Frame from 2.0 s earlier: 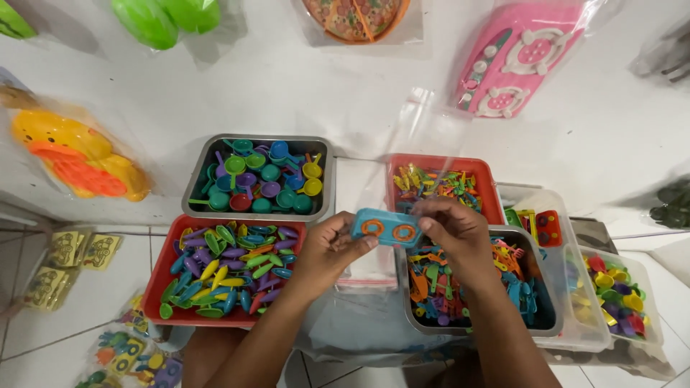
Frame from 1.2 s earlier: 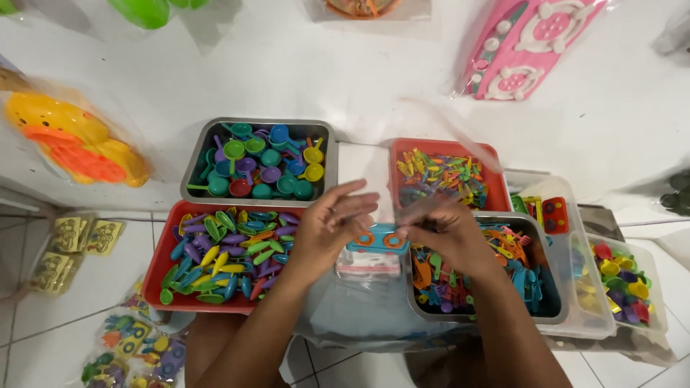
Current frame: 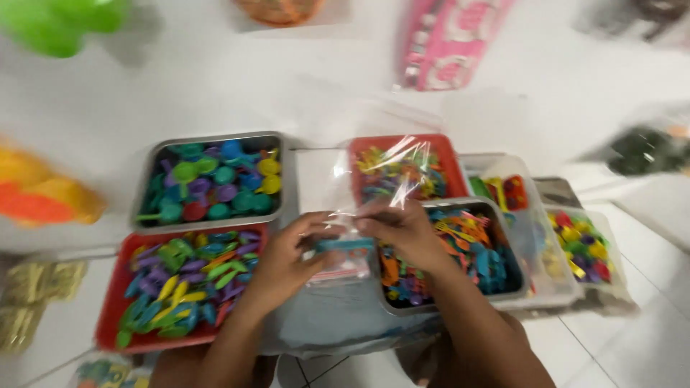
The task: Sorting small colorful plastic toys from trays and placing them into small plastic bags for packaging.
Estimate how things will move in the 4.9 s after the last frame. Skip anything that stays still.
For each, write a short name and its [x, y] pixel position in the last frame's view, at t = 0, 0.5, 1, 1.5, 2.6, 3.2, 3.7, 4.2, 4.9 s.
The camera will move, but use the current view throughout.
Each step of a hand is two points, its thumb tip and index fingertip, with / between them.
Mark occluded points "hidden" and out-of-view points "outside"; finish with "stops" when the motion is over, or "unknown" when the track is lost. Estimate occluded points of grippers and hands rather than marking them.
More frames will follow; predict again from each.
clear plastic bag: [372, 183] [349, 239] [243, 240] hidden [277, 244] [285, 235] [310, 234] [308, 231] [314, 232]
blue toy stove with orange burners: [343, 247] [361, 274] [254, 272] hidden [281, 282] [278, 273] [294, 275] stops
small yellow toy pot: hidden hidden hidden hidden [315, 299] [327, 215] [364, 207] [379, 200] [357, 212]
left hand: [339, 260]/[333, 220] [325, 253]/[331, 232] [211, 189]/[220, 202] unknown
right hand: [361, 228]/[358, 218] [371, 250]/[371, 210] [573, 225]/[573, 210] [553, 259]/[548, 239] [339, 307]/[303, 283] [328, 242]/[327, 200] [365, 225]/[365, 189] [372, 219]/[390, 178] [373, 228]/[362, 214]

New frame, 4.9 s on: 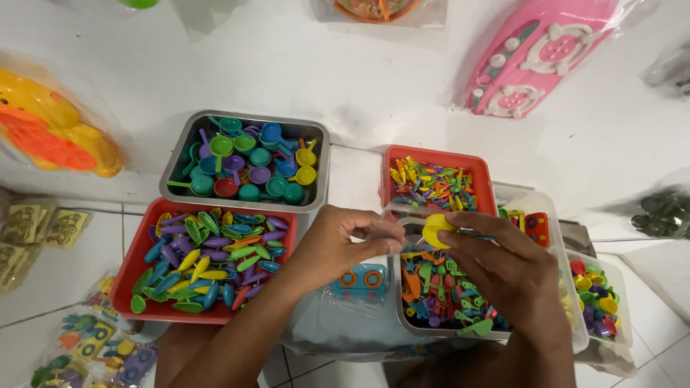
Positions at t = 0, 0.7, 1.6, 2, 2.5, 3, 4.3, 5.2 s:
clear plastic bag: [386, 242] [391, 238] [392, 237] [391, 244] [388, 245] [384, 242] [395, 249] [409, 208]
blue toy stove with orange burners: [360, 280] [360, 279] [360, 281] [361, 279] [360, 280] [359, 281] [369, 279] [381, 263]
small yellow toy pot: [438, 231] [437, 224] [430, 230] [429, 232] [423, 234] [415, 231] [426, 232] [399, 239]
left hand: [397, 249]/[401, 236] [400, 256]/[403, 243] [398, 249]/[400, 234] [400, 245]/[404, 235] [401, 246]/[406, 230] [398, 237]/[401, 215] [405, 232]/[406, 223] [405, 256]/[389, 176]
right hand: [450, 251]/[447, 235] [446, 230]/[459, 211] [437, 233]/[445, 218] [440, 235]/[448, 221] [427, 238]/[438, 222] [420, 249]/[440, 210] [468, 213]/[453, 215] [412, 235]/[414, 224]

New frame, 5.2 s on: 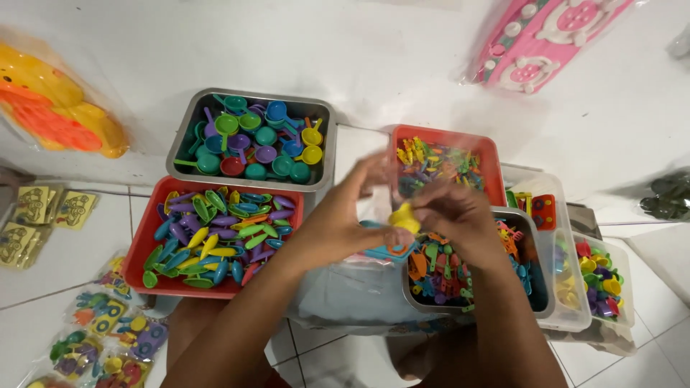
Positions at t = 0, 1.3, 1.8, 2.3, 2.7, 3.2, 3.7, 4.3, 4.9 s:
clear plastic bag: [415, 189] [423, 123] [418, 129] [417, 142] [422, 143] [425, 145] [426, 152] [437, 175] [437, 192]
blue toy stove with orange burners: [386, 244] [367, 208] [364, 209] [367, 211] [366, 213] [366, 214] [368, 213] [373, 222] [373, 243]
small yellow toy pot: [404, 220] [391, 188] [387, 192] [389, 197] [389, 199] [389, 202] [390, 200] [398, 215] [400, 226]
bunch of green toy utensils: hidden hidden hidden [446, 220] [445, 216] [454, 213] [451, 207] [504, 185] [543, 182]
left hand: [411, 236]/[395, 154] [376, 206]/[381, 187] [372, 207]/[375, 190] [373, 212]/[377, 195] [372, 214]/[376, 199] [374, 214]/[378, 197] [373, 215]/[379, 198] [379, 228]/[388, 208] [376, 236]/[389, 217]
right hand: [417, 217]/[419, 205] [452, 256]/[435, 238] [437, 275]/[424, 247] [468, 225]/[458, 216] [471, 212]/[460, 204] [472, 208]/[465, 202] [476, 198]/[469, 192] [527, 178]/[529, 159] [546, 185]/[551, 162]

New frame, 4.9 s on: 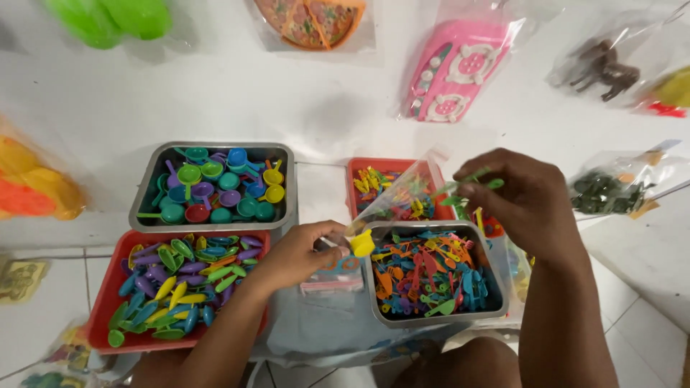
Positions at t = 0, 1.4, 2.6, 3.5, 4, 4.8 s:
clear plastic bag: [388, 210] [320, 248] [324, 231] [357, 224] [340, 229] [342, 234]
blue toy stove with orange burners: [340, 262] [324, 285] [329, 276] [329, 280] [316, 280] [309, 285]
small yellow toy pot: [361, 244] [330, 256] [329, 247] [350, 264] [334, 275] [327, 278]
bunch of green toy utensils: [461, 190] [399, 200] [404, 225] [429, 201] [389, 190] [376, 201]
left hand: [341, 255]/[351, 237] [317, 221]/[299, 199] [303, 201]/[301, 203] [350, 222]/[355, 208] [343, 233]/[350, 223] [339, 230]/[349, 217]
right hand: [464, 192]/[464, 173] [406, 196]/[406, 184] [412, 227]/[408, 217] [437, 197]/[439, 190] [398, 179]/[401, 170] [390, 198]/[388, 186]

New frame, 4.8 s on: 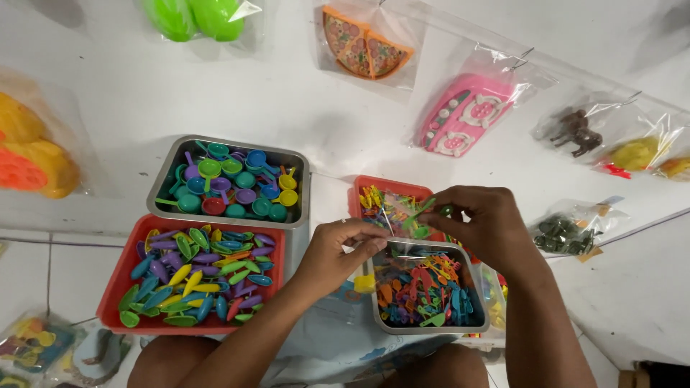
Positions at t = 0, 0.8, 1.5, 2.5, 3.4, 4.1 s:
clear plastic bag: [383, 246] [374, 242] [375, 232] [411, 212] [407, 204] [409, 213]
blue toy stove with orange burners: [347, 289] [340, 284] [347, 269] [357, 254] [366, 261] [365, 258]
small yellow toy pot: [364, 283] [360, 279] [368, 260] [383, 253] [391, 253] [391, 250]
bunch of green toy utensils: [417, 220] [389, 223] [386, 228] [381, 238] [381, 243] [383, 236]
left hand: [379, 242]/[389, 231] [369, 228]/[378, 216] [368, 216]/[376, 204] [364, 261]/[367, 243] [373, 267]/[369, 251] [373, 268]/[366, 246]
right hand: [430, 219]/[429, 209] [398, 214]/[400, 202] [407, 227]/[409, 215] [401, 244]/[400, 239] [406, 243]/[403, 243] [402, 250]/[407, 251]

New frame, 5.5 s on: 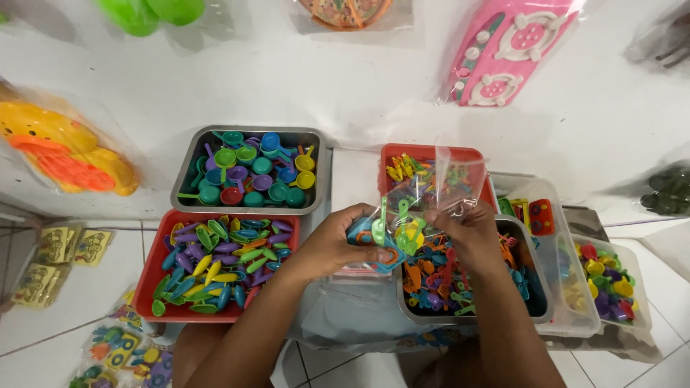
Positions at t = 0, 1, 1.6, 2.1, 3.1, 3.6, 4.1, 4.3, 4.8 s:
clear plastic bag: [431, 199] [458, 196] [450, 212] [447, 213] [398, 199] [384, 212] [381, 224] [392, 219] [395, 217]
blue toy stove with orange burners: [375, 244] [373, 241] [371, 241] [369, 240] [374, 241] [360, 236] [368, 248] [370, 248] [372, 258]
small yellow toy pot: [411, 233] [415, 236] [411, 239] [406, 238] [399, 222] [376, 229] [380, 230] [383, 225] [399, 228]
bunch of green toy utensils: [397, 225] [399, 232] [393, 234] [389, 230] [382, 236] [377, 244] [373, 251] [371, 254] [384, 250]
left hand: [387, 262]/[385, 227] [387, 244]/[387, 221] [385, 258]/[386, 220] [380, 256]/[383, 219] [374, 220]/[382, 201] [374, 250]/[374, 222] [365, 238]/[369, 219] [373, 239]/[369, 213] [381, 252]/[387, 206]
right hand: [428, 216]/[435, 217] [442, 228]/[460, 186] [418, 224]/[429, 227] [416, 232]/[429, 223] [400, 233]/[401, 215] [393, 248]/[386, 222] [387, 242]/[393, 221] [384, 239]/[394, 224] [397, 235]/[403, 219]

